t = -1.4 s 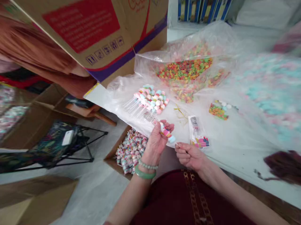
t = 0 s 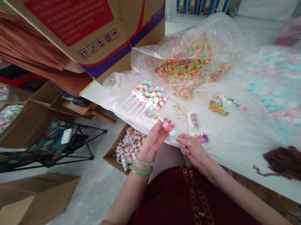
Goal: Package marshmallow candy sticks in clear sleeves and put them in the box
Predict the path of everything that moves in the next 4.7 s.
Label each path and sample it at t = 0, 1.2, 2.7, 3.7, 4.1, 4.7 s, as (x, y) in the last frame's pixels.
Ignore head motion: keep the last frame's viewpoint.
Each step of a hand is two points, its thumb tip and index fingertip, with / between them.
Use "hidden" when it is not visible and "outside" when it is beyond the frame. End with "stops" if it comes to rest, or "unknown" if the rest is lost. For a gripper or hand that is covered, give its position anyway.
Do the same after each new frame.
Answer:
clear printed candy sleeve: (159, 120) (159, 125) (164, 125) (164, 126) (162, 128) (167, 123)
left hand: (160, 119)/(167, 120) (163, 121)/(165, 120) (166, 123)/(169, 124) (169, 125)/(171, 129) (168, 129)/(170, 133) (171, 124)/(175, 123)

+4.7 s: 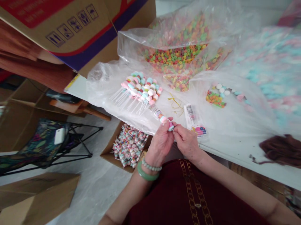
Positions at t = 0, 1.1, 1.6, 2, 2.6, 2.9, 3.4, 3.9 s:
pastel marshmallow candy stick: (167, 123) (166, 135) (162, 138) (160, 134) (166, 128) (165, 130) (163, 129) (167, 129)
clear printed candy sleeve: (161, 118) (157, 129) (156, 131) (156, 128) (161, 122) (160, 124) (158, 124) (162, 125)
left hand: (165, 119)/(169, 118) (152, 121)/(153, 120) (150, 119)/(153, 119) (151, 117)/(156, 118) (160, 120)/(166, 121) (158, 120)/(161, 121) (153, 118)/(161, 118) (165, 122)/(166, 123)
right hand: (175, 132)/(173, 134) (181, 143)/(178, 146) (172, 149)/(174, 152) (170, 146)/(170, 147) (177, 142)/(173, 144) (173, 142)/(173, 147) (172, 142)/(173, 147) (178, 138)/(176, 141)

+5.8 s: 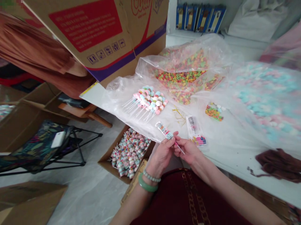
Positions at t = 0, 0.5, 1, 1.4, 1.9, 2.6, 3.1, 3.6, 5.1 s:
pastel marshmallow candy stick: (168, 135) (157, 133) (159, 133) (170, 127) (175, 128) (169, 127) (177, 130) (183, 173) (124, 152)
clear printed candy sleeve: (166, 132) (157, 130) (160, 131) (171, 125) (175, 125) (170, 124) (179, 128) (185, 174) (125, 151)
gold twist tie: hidden (183, 119) (185, 120) (170, 134) (174, 135) (166, 134) (171, 136) (171, 163) hidden
left hand: (175, 138)/(178, 133) (159, 139)/(162, 143) (160, 139)/(160, 143) (172, 134)/(172, 138) (176, 135)/(176, 140) (170, 133)/(169, 140) (175, 136)/(171, 146) (174, 168)/(169, 168) (126, 154)/(125, 153)
right hand: (174, 141)/(173, 142) (187, 126)/(182, 125) (186, 122)/(183, 122) (173, 136)/(175, 134) (176, 134)/(178, 134) (174, 136)/(174, 134) (175, 141)/(177, 145) (176, 169)/(174, 170) (189, 134)/(188, 134)

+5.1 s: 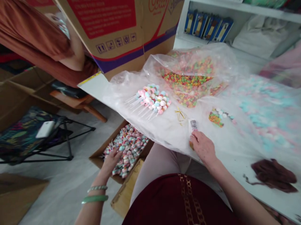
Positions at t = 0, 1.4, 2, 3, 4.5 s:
clear printed candy sleeve: (193, 130) (143, 134) (146, 131) (156, 129) (156, 133)
pastel marshmallow candy stick: hidden (158, 105) (175, 114) (176, 141) (169, 141)
pastel marshmallow candy stick: hidden hidden (174, 110) (175, 120) (175, 120)
left hand: (123, 152)/(122, 151) (148, 129)/(149, 132) (149, 127)/(149, 129) (158, 125)/(160, 127) (164, 132)/(164, 134)
right hand: (191, 137)/(190, 137) (158, 112)/(158, 113) (177, 129)/(177, 131) (195, 156)/(193, 159) (182, 155)/(181, 156)

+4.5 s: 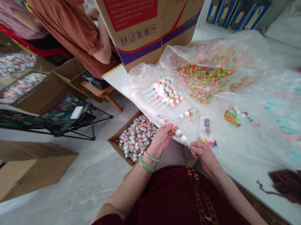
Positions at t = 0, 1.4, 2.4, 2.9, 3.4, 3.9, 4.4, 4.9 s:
clear printed candy sleeve: (167, 123) (160, 123) (163, 123) (171, 121) (165, 122) (168, 124) (173, 122) (176, 122)
pastel marshmallow candy stick: (178, 133) (169, 134) (173, 132) (176, 128) (173, 129) (174, 129) (176, 129) (179, 128)
left hand: (174, 124)/(174, 125) (166, 121)/(169, 126) (167, 120)/(173, 125) (175, 122)/(180, 126) (167, 118)/(168, 119) (167, 118)/(171, 121) (173, 119)/(178, 122) (178, 122)/(180, 123)
right hand: (191, 147)/(190, 148) (180, 149)/(180, 151) (186, 144)/(185, 146) (182, 138)/(180, 142) (184, 139)/(182, 141) (184, 139)/(181, 141) (183, 140)/(181, 141) (185, 138)/(183, 139)

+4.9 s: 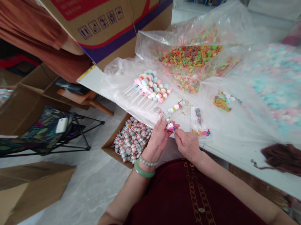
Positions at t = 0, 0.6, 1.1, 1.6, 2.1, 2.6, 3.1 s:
clear printed candy sleeve: (165, 119) (164, 119) (156, 123) (167, 123) (166, 121) (168, 123) (179, 119)
pastel marshmallow candy stick: (169, 124) (168, 122) (160, 126) (168, 125) (168, 123) (170, 125) (178, 121)
left hand: (166, 118)/(169, 119) (167, 120)/(173, 123) (152, 116)/(155, 117) (175, 123)/(173, 122) (175, 124)/(178, 127) (180, 129)/(184, 128) (178, 132)/(178, 139)
right hand: (177, 134)/(175, 135) (179, 133)/(176, 136) (178, 139)/(178, 143) (181, 134)/(180, 130) (178, 135)/(177, 136) (178, 132)/(176, 137) (174, 125)/(176, 120)

